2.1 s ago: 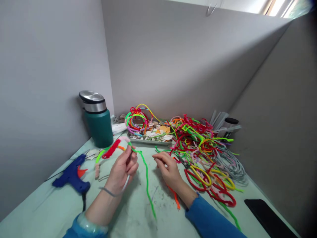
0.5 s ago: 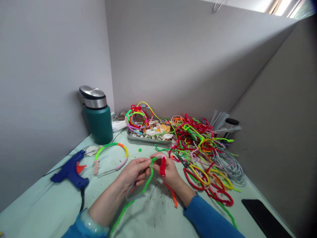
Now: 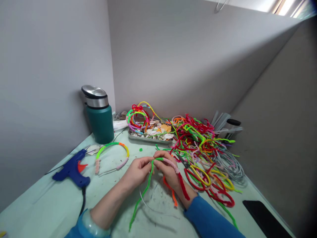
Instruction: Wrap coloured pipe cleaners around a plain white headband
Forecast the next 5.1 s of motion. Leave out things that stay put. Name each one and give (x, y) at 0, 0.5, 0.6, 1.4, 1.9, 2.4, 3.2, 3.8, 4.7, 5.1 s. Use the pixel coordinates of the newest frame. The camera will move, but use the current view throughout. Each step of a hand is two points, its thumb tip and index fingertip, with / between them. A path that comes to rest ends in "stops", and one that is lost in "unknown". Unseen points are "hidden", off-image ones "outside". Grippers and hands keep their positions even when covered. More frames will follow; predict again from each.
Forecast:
white headband partly wrapped in red and pink: (166, 161) (162, 164) (162, 164) (162, 162) (163, 170) (168, 174) (160, 155) (160, 155) (161, 156) (164, 157)
green pipe cleaner: (148, 184) (140, 175) (139, 173) (136, 158) (142, 147) (154, 150) (154, 155) (163, 169) (161, 176) (147, 175)
left hand: (158, 163)/(159, 165) (152, 158)/(148, 172) (151, 157)/(147, 170) (155, 161)/(150, 168) (156, 163)/(150, 169) (159, 168)/(156, 168) (151, 155)/(151, 159) (151, 159)/(145, 164) (152, 160)/(150, 164) (157, 162)/(156, 169)
right hand: (155, 162)/(156, 159) (151, 165)/(151, 166) (150, 166)/(151, 166) (152, 164)/(153, 164) (156, 160)/(153, 160) (158, 160)/(159, 163) (155, 161)/(156, 159) (156, 160)/(154, 158) (153, 162)/(151, 161) (155, 160)/(154, 162)

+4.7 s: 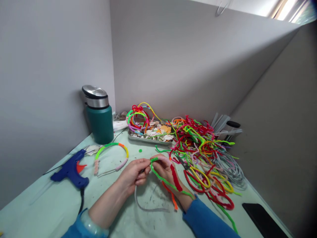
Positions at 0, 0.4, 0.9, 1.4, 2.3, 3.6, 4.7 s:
white headband partly wrapped in red and pink: (161, 157) (164, 158) (162, 161) (162, 162) (165, 173) (165, 162) (161, 155)
green pipe cleaner: (160, 178) (146, 176) (140, 171) (135, 157) (147, 152) (157, 160) (154, 171)
left hand: (152, 161)/(149, 165) (156, 163)/(155, 170) (152, 157)/(150, 172) (151, 155)/(148, 169) (155, 160)/(150, 170) (156, 160)/(155, 163) (151, 164)/(155, 156)

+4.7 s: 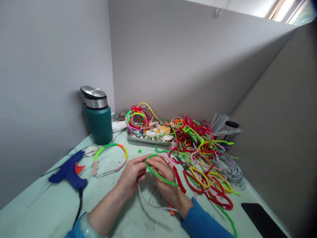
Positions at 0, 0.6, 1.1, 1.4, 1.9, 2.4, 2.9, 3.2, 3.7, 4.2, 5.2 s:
white headband partly wrapped in red and pink: (160, 155) (160, 156) (163, 163) (163, 167) (167, 163) (166, 164) (158, 152) (152, 147) (155, 150) (161, 158) (166, 161)
green pipe cleaner: (154, 172) (135, 155) (142, 154) (146, 154) (151, 151) (157, 159) (150, 157) (147, 167) (151, 166) (148, 174) (144, 172)
left hand: (150, 165)/(154, 156) (149, 155)/(145, 166) (150, 156)/(146, 165) (151, 157)/(147, 164) (151, 163)/(156, 159) (151, 160)/(156, 158) (145, 154)/(147, 152) (143, 153)/(143, 155) (145, 155)/(145, 158) (150, 160)/(150, 161) (153, 164)/(152, 163)
right hand: (152, 169)/(146, 163) (153, 168)/(150, 170) (152, 165)/(152, 168) (151, 166)/(151, 168) (155, 161)/(155, 163) (154, 162)/(155, 159) (150, 167)/(149, 171) (151, 170)/(148, 181) (166, 153)/(151, 162) (156, 161)/(154, 158) (154, 162)/(153, 164)

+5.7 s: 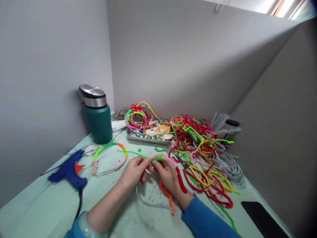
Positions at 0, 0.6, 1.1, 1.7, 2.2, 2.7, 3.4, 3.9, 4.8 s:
white headband partly wrapped in red and pink: (165, 159) (164, 168) (166, 175) (166, 163) (167, 164) (163, 158) (161, 156) (162, 159) (162, 153)
green pipe cleaner: (144, 156) (150, 163) (154, 169) (156, 160) (157, 160) (153, 156) (153, 166) (152, 168) (147, 166)
left hand: (153, 157)/(151, 166) (151, 156)/(146, 168) (155, 158)/(149, 168) (153, 159)/(153, 160) (154, 161)/(154, 161) (149, 156)/(149, 157) (150, 158)/(147, 163) (151, 160)/(149, 166) (157, 164)/(156, 174)

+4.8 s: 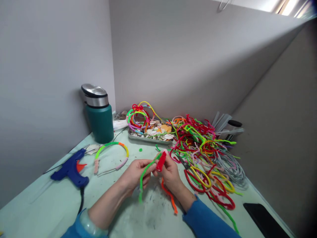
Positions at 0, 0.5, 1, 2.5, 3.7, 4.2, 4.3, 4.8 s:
white headband partly wrapped in red and pink: (163, 153) (164, 158) (171, 176) (167, 160) (166, 162) (169, 164) (169, 164) (167, 168)
green pipe cleaner: (149, 166) (153, 159) (156, 169) (156, 158) (153, 167) (152, 160) (153, 160) (155, 163)
left hand: (158, 164)/(157, 174) (153, 157)/(151, 170) (157, 164)/(151, 174) (153, 157)/(153, 157) (153, 161)/(149, 165) (155, 164)/(153, 166) (157, 164)/(154, 166) (153, 157)/(148, 169)
right hand: (157, 161)/(156, 164) (157, 161)/(154, 164) (155, 163)/(151, 158) (154, 163)/(151, 161) (154, 164)/(153, 162) stops

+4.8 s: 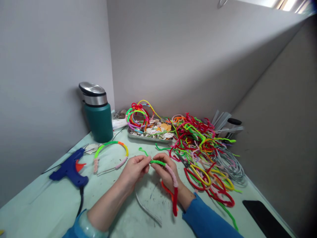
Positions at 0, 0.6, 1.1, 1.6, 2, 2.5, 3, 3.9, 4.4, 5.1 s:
white headband partly wrapped in red and pink: (167, 167) (168, 169) (168, 170) (171, 167) (171, 167) (168, 164) (165, 157) (170, 161) (169, 162) (167, 165)
left hand: (153, 156)/(148, 168) (153, 157)/(145, 149) (154, 157)/(153, 155) (154, 159)/(154, 158) (156, 162)/(155, 160) (153, 158)/(154, 159) (151, 158)/(149, 164) (155, 165)/(154, 168) (153, 157)/(151, 168) (152, 156)/(149, 159)
right hand: (152, 164)/(154, 160) (152, 166)/(151, 157) (152, 165)/(148, 162) (154, 162)/(153, 165) (156, 162)/(155, 162) (156, 163)/(154, 168) (154, 162)/(154, 160) (156, 163)/(152, 159) (154, 163)/(153, 158) (153, 163)/(153, 162)

